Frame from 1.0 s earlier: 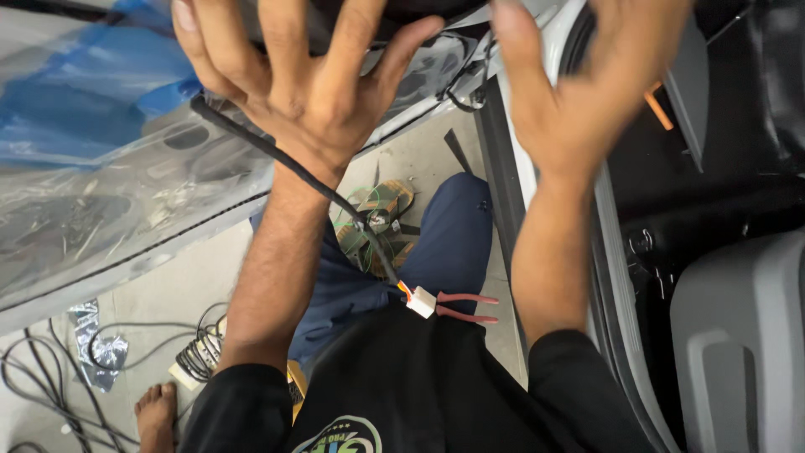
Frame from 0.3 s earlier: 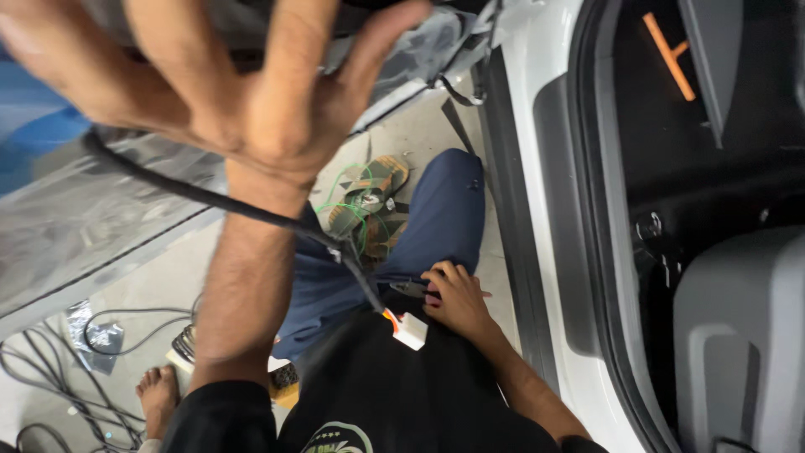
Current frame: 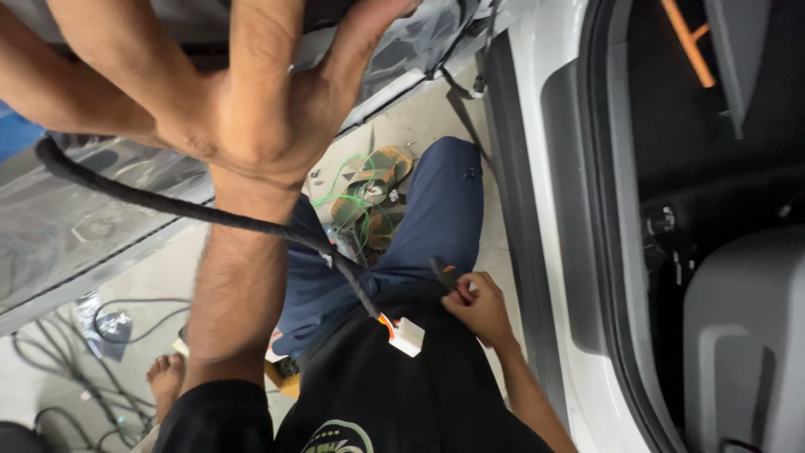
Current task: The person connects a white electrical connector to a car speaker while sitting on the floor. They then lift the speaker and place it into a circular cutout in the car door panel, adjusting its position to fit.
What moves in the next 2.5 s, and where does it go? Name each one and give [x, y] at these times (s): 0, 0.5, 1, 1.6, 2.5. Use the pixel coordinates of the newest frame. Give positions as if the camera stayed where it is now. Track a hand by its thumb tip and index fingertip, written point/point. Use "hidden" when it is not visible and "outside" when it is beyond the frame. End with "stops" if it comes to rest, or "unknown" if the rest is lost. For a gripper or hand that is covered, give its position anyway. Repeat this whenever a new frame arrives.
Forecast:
cordless drill: [345, 243] [345, 243] [345, 243] [338, 241] [363, 193]
black JBL car speaker: hidden hidden [265, 26] outside outside
left hand: [338, 50]/outside [335, 78]/outside [325, 66]/outside [312, 79]/outside [338, 56]/outside
right hand: [448, 299]/[460, 284] [464, 263]/[467, 263] [409, 231]/[403, 230] [331, 217]/[328, 235] [378, 217]/[361, 203]

